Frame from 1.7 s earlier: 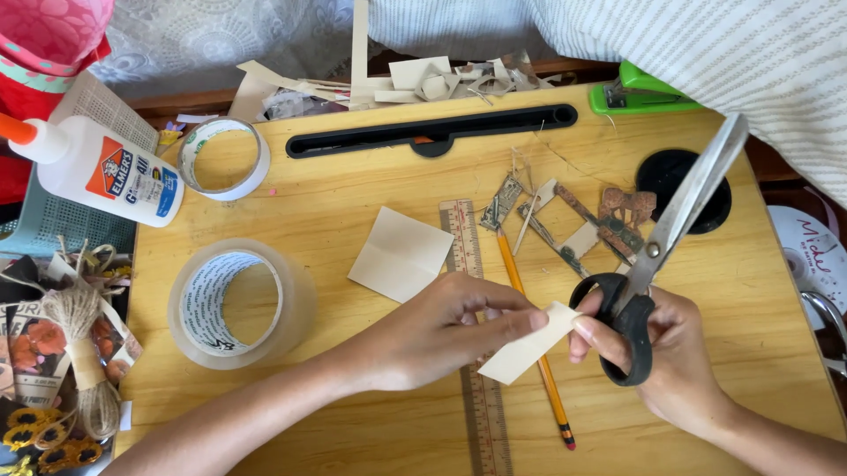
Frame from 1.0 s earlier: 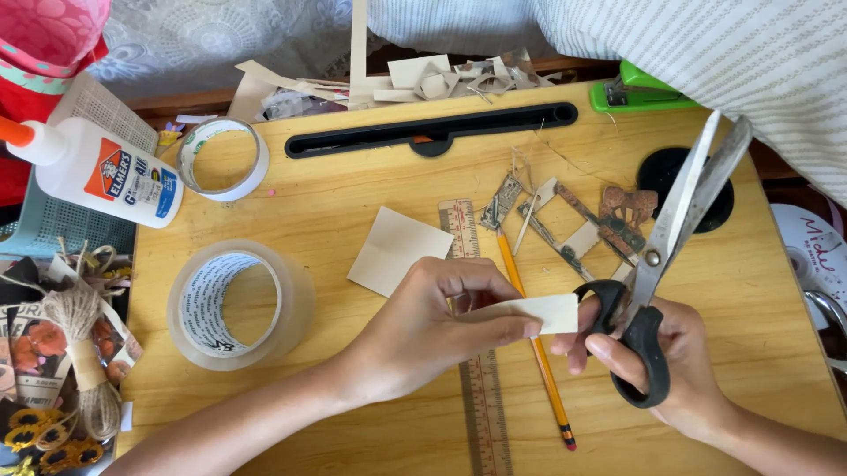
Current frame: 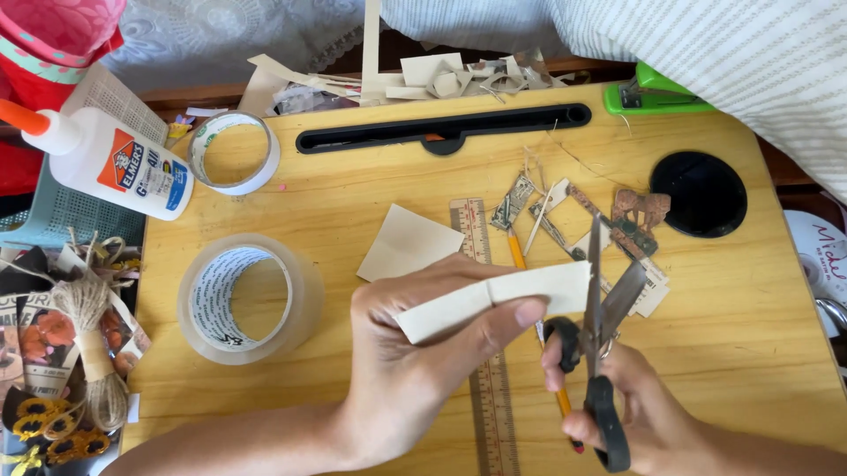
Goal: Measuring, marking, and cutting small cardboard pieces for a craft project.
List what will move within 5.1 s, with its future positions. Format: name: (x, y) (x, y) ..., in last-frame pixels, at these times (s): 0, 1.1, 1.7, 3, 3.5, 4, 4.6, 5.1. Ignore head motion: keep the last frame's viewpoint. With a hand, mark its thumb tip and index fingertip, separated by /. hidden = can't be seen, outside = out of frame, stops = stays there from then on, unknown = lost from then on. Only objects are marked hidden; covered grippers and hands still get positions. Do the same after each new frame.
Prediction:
black-handled scissors: (596, 341) (589, 356) (584, 349) (580, 338) (616, 283) (676, 297) (725, 242) (710, 244)
small cream cardboard strip: (492, 299) (507, 318) (508, 316) (502, 309) (522, 328) (563, 366) (569, 291) (568, 299)
left hand: (528, 310)/(536, 308) (551, 323)/(536, 383) (547, 321)/(545, 338) (543, 313)/(510, 363) (556, 324)/(555, 304) (557, 341)/(581, 327) (548, 303)/(540, 305) (558, 325)/(549, 319)
right hand: (565, 420)/(546, 374) (560, 428)/(546, 381) (548, 412)/(546, 381) (543, 398)/(555, 389) (580, 371)/(563, 360) (587, 363)/(592, 373) (649, 323)/(635, 319) (619, 315)/(617, 323)

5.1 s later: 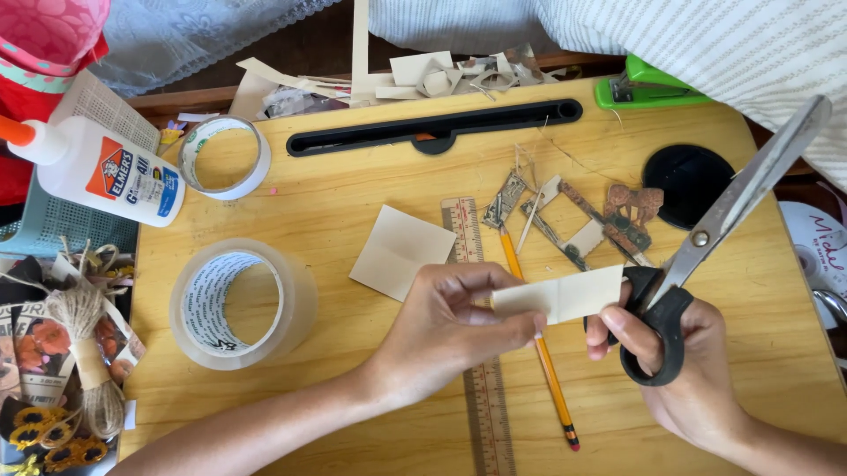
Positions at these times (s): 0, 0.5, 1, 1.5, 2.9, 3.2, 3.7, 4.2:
black-handled scissors: (700, 239) (693, 299) (715, 294) (715, 290) (592, 339) (592, 342) stops
small cream cardboard strip: (557, 297) (542, 323) (548, 312) (549, 313) (507, 305) stops
left hand: (545, 324)/(536, 318) (546, 328)/(552, 318) (549, 320)/(537, 329) (557, 335)/(550, 332) (528, 328)/(526, 323) (522, 322)/(521, 318) stops
right hand: (611, 312)/(608, 320) (592, 341)/(601, 340) (603, 332)/(610, 335) (600, 332)/(604, 338) (563, 414)/(546, 367) (561, 413)/(543, 370) (561, 414)/(542, 372) (553, 406)/(546, 376)

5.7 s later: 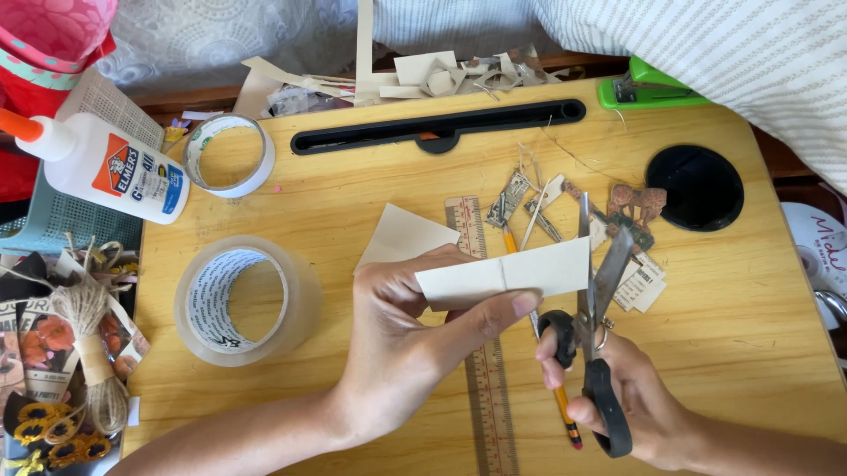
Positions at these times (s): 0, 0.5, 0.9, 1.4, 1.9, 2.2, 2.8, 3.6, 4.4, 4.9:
black-handled scissors: (590, 324) (591, 320) (589, 302) (610, 243) (656, 243) (684, 242) (638, 267) (689, 286) (668, 279) (677, 271)
small cream cardboard strip: (504, 275) (516, 291) (518, 285) (539, 258) (551, 313) (558, 335) (554, 331) (567, 329) (555, 315) (560, 319)
left hand: (525, 299)/(518, 309) (536, 313)/(530, 314) (537, 306)/(515, 332) (514, 276)/(511, 266) (536, 310)/(549, 255) (554, 343)/(558, 337) (550, 362)/(583, 300) (558, 336)/(553, 330) (546, 320)/(542, 319) (557, 339)/(550, 328)
right hand: (578, 406)/(543, 362) (562, 395)/(550, 365) (563, 380)/(545, 359) (590, 326)/(558, 310) (607, 328)/(610, 340) (611, 331)/(607, 333) (566, 353)/(571, 316) (582, 334)/(587, 326) (582, 336)/(574, 323) (584, 330)/(591, 328)

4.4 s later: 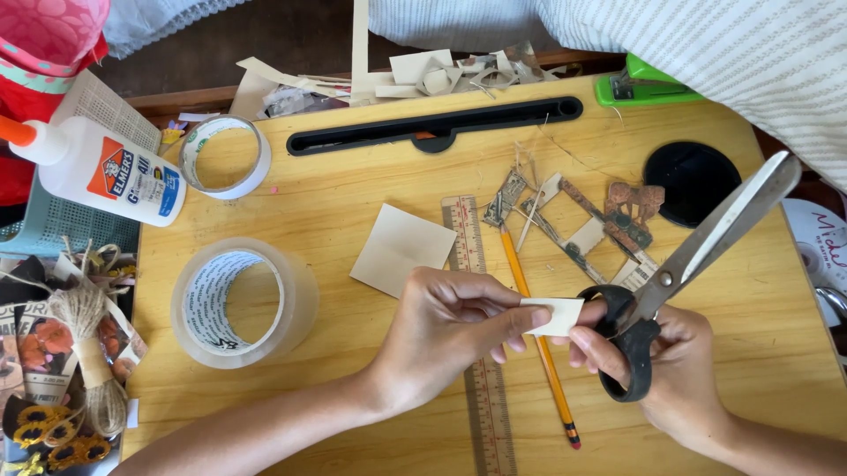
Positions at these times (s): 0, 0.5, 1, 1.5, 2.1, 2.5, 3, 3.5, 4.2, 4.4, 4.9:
black-handled scissors: (666, 279) (675, 271) (684, 267) (651, 271) (654, 257) (645, 280) (654, 302) (654, 264) (672, 397) (656, 422) (644, 439)
small cream cardboard strip: (552, 316) (558, 319) (557, 328) (549, 305) (553, 314) (544, 328) (542, 331) (575, 298) (540, 325) (539, 345) (535, 348)
left hand: (542, 321)/(539, 320) (554, 341)/(547, 329) (551, 340)/(541, 349) (543, 319)/(536, 319) (534, 299)/(558, 299) (524, 323)/(551, 313) (521, 311)/(552, 315) (557, 338)/(574, 327) (509, 342)/(563, 300) (503, 366)/(567, 314) (502, 369)/(565, 315)
right hand: (579, 337)/(572, 324) (582, 331)/(589, 329) (590, 320)/(586, 326) (575, 330)/(572, 327) (580, 331)/(573, 328) (576, 359)/(590, 362) (571, 361)/(575, 353) (581, 332)/(592, 358) outside/(653, 419) outside/(654, 455) outside/(651, 473)

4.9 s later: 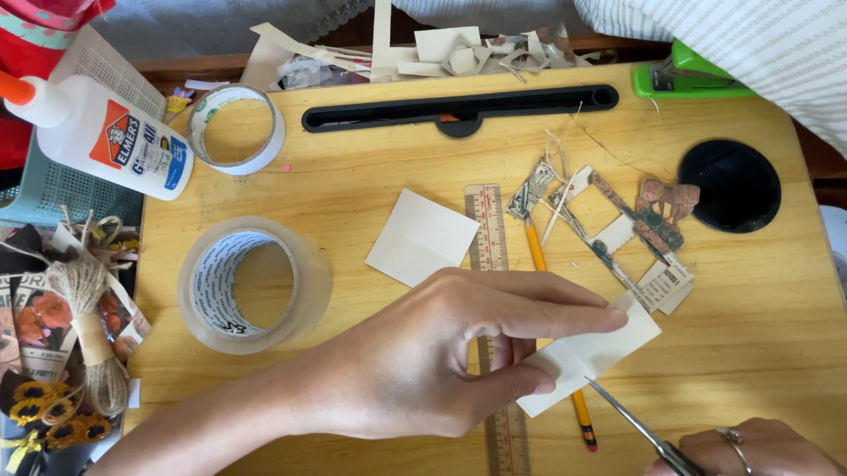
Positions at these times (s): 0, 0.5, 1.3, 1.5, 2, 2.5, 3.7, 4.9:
black-handled scissors: (652, 440) (644, 428) (638, 420) (634, 418) (631, 415) (627, 416) (624, 408) (627, 399)
small cream cardboard strip: (586, 354) (593, 355) (598, 358) (601, 361) (599, 360) (600, 367) (598, 361) (570, 373)
left hand: (544, 374)/(625, 322) (550, 371)/(630, 321) (561, 378)/(632, 324) (564, 381)/(635, 328) (558, 375)/(634, 323) (564, 380)/(633, 329) (558, 373)/(635, 326) (551, 365)/(630, 305)
right hand: outside/(657, 473) outside/(652, 475) outside/(642, 460) outside/(634, 455) (681, 475)/(633, 456) outside/(626, 448) outside/(639, 447) outside/(640, 420)

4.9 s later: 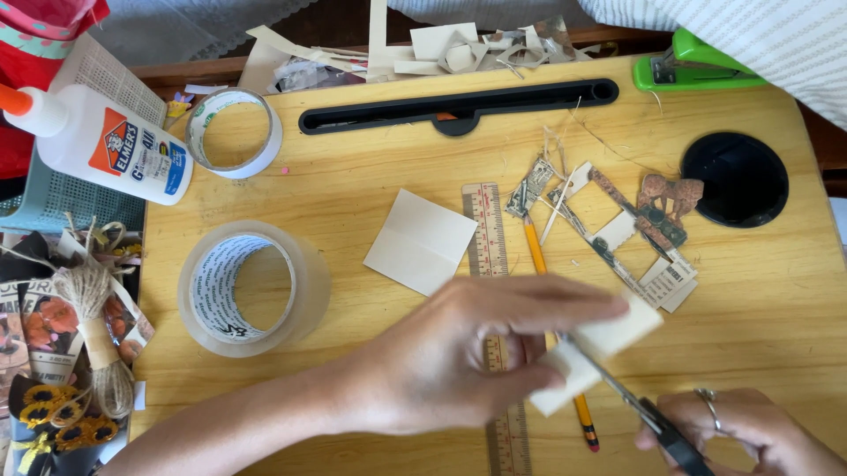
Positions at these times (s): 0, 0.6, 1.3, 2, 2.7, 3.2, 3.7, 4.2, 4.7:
black-handled scissors: (630, 399) (700, 338) (629, 266) (719, 180) (715, 168) (701, 197) (708, 225) (695, 238) (613, 301)
small cream cardboard strip: (565, 377) (466, 267) (502, 321) (567, 270) (567, 260) (562, 270) (555, 290) (558, 305) (504, 231)
small cream cardboard piece: (619, 321) (481, 231) (509, 246) stops
left hand: (546, 369)/(625, 307) (447, 261)/(507, 203) (524, 308)/(528, 310) (544, 287)/(521, 278) (545, 289)/(524, 276) (555, 307)/(567, 286) (541, 297)/(552, 279) (559, 332)/(572, 271) (507, 254)/(508, 258)
right hand: outside/(644, 420) (716, 406)/(669, 365) (591, 368)/(578, 330) (601, 281)/(607, 257) (606, 275)/(602, 244) (598, 293)/(595, 265) (605, 319)/(601, 287) (591, 318)/(599, 306) (588, 399)/(551, 331)

